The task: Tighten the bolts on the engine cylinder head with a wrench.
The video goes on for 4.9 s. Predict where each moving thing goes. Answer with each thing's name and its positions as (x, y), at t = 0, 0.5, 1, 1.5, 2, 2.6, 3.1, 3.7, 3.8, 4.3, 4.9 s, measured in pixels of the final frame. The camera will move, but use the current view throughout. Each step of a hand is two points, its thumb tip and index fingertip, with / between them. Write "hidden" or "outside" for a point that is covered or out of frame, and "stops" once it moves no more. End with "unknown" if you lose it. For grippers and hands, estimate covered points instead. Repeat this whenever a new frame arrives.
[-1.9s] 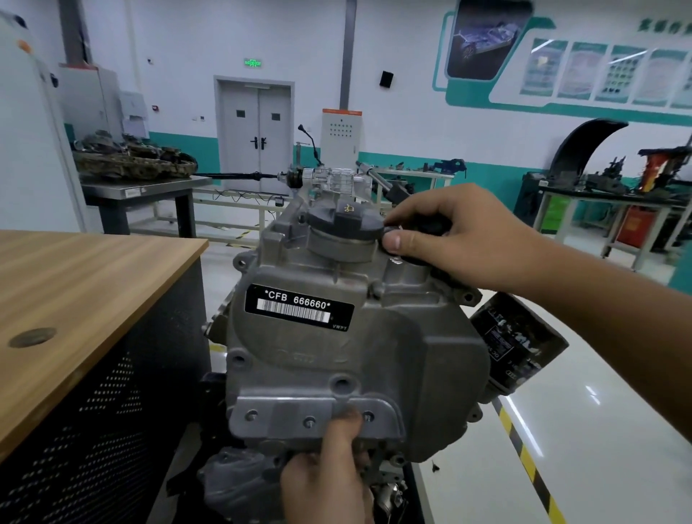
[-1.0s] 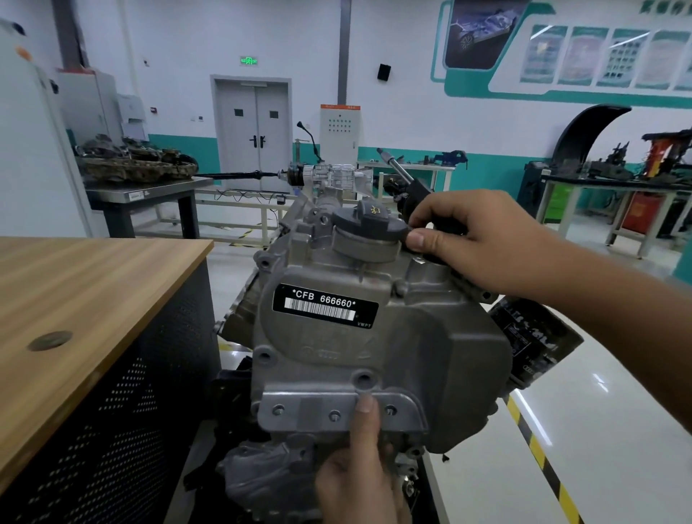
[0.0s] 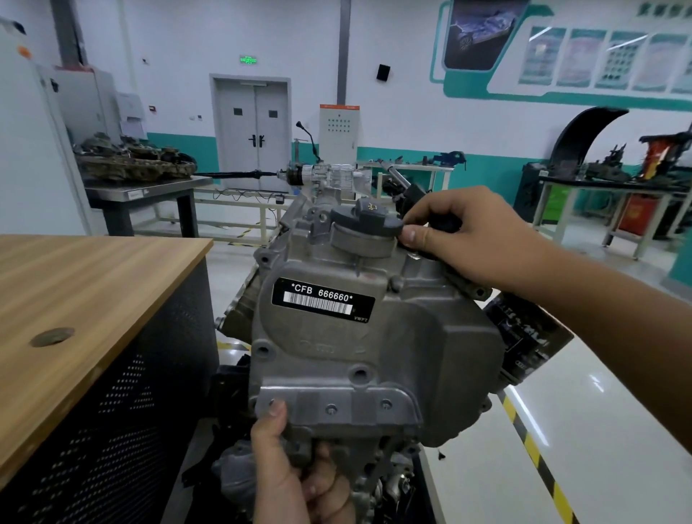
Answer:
red-handled ratchet wrench with black socket driver: (419, 205) (419, 206) (432, 205) (562, 338) (534, 333) (436, 308) (435, 310) (393, 355) (406, 371) (402, 382) (422, 405)
left hand: (275, 396)/(322, 459) (265, 388)/(320, 450) (264, 386)/(322, 446) (248, 403)/(300, 427) (242, 435)/(239, 444) (444, 335)/(442, 252) (463, 263)/(440, 244) (427, 241)/(431, 275) (432, 257)/(438, 282) (441, 265)/(442, 295) (459, 273)/(440, 303)
right hand: (398, 229)/(403, 233) (411, 230)/(404, 237) (406, 213)/(407, 214) (526, 342)/(496, 286) (510, 339)/(479, 323) (411, 343)/(432, 296) (642, 253)/(578, 227) (425, 523)/(408, 478) (543, 432)/(503, 412) (531, 181)/(511, 180) (393, 220)/(404, 240)

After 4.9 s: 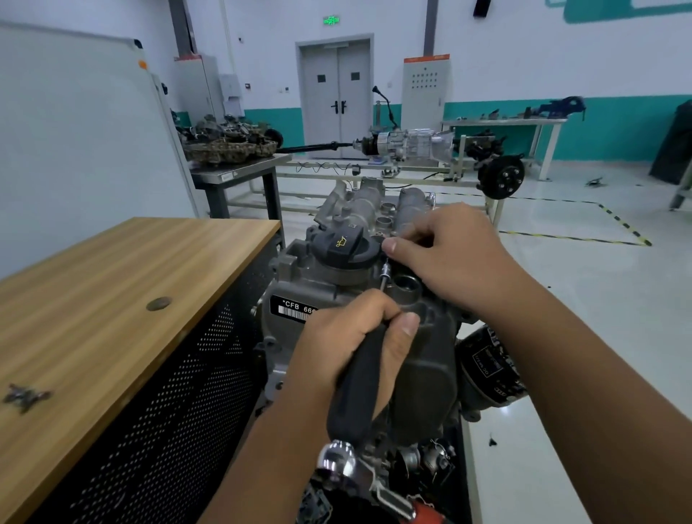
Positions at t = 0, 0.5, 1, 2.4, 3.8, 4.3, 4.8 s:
red-handled ratchet wrench with black socket driver: (348, 421) (327, 427) (314, 430) (308, 416) (267, 434) (265, 499) (277, 434)
left hand: (408, 309)/(393, 332) (386, 323)/(376, 343) (373, 324)/(368, 345) (367, 329)/(362, 348) (322, 359)/(303, 362) (244, 417)/(298, 438) (315, 394)/(348, 443)
right hand: (384, 240)/(393, 259) (393, 254)/(391, 250) (386, 253)/(389, 246) (382, 256)/(388, 252) (384, 253)/(385, 245) (380, 252)/(391, 256) (381, 249)/(392, 262)

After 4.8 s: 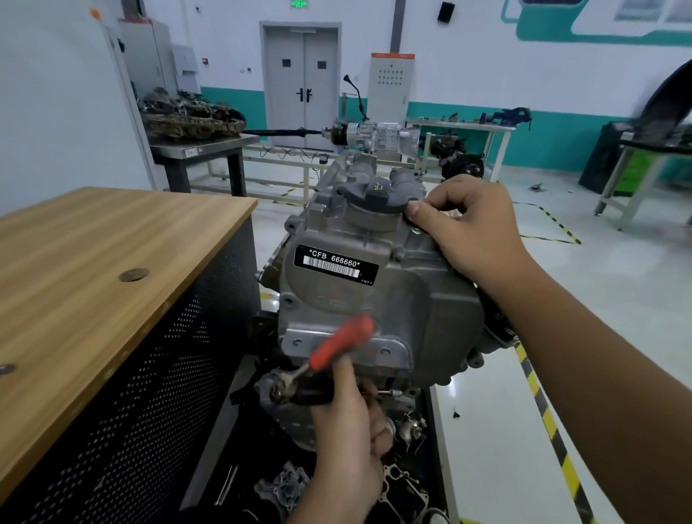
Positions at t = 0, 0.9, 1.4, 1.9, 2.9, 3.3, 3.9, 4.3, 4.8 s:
red-handled ratchet wrench with black socket driver: (303, 387) (314, 362) (318, 358) (323, 359) (324, 361) (324, 362) hidden hidden hidden
left hand: (342, 345)/(372, 393) (369, 358)/(380, 376) (362, 348)/(381, 375) (361, 350)/(381, 376) (369, 354)/(383, 371) (366, 353)/(380, 371) unknown

